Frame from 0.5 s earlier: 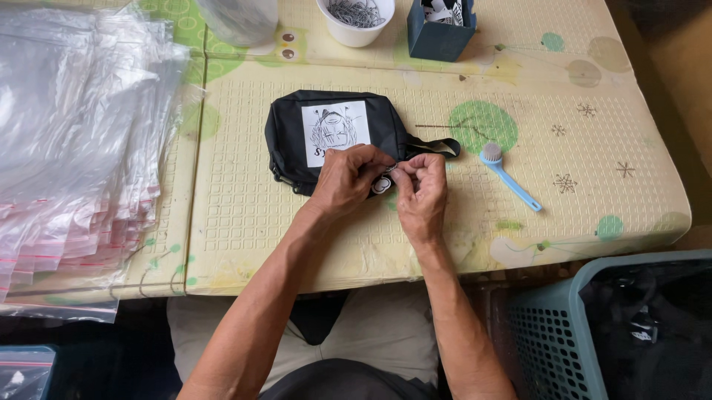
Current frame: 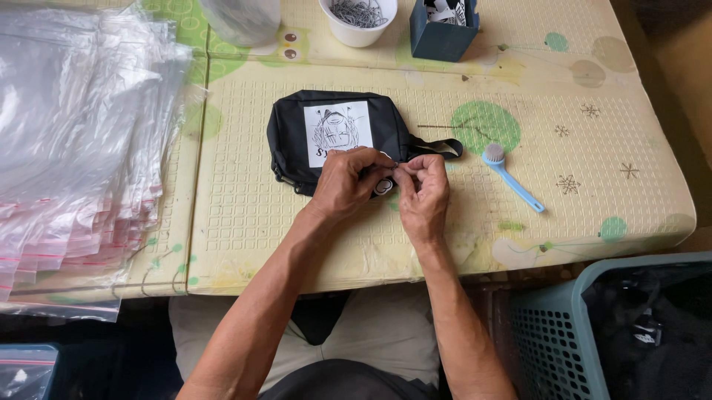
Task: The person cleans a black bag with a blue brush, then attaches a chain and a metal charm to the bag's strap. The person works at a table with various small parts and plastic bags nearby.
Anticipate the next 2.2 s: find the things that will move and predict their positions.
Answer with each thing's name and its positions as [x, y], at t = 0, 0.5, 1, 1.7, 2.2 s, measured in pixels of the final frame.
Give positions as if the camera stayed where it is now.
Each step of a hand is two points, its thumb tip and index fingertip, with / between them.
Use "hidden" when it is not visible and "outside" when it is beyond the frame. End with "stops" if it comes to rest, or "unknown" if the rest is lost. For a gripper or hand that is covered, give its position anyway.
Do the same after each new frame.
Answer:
left hand: [385, 171]/[392, 166] [384, 169]/[389, 167] [381, 163]/[384, 162] [394, 181]/[394, 146] [389, 181]/[389, 133]
right hand: [398, 169]/[410, 164] [398, 167]/[392, 161] [396, 171]/[394, 165] [398, 166]/[397, 170] [395, 167]/[399, 169]

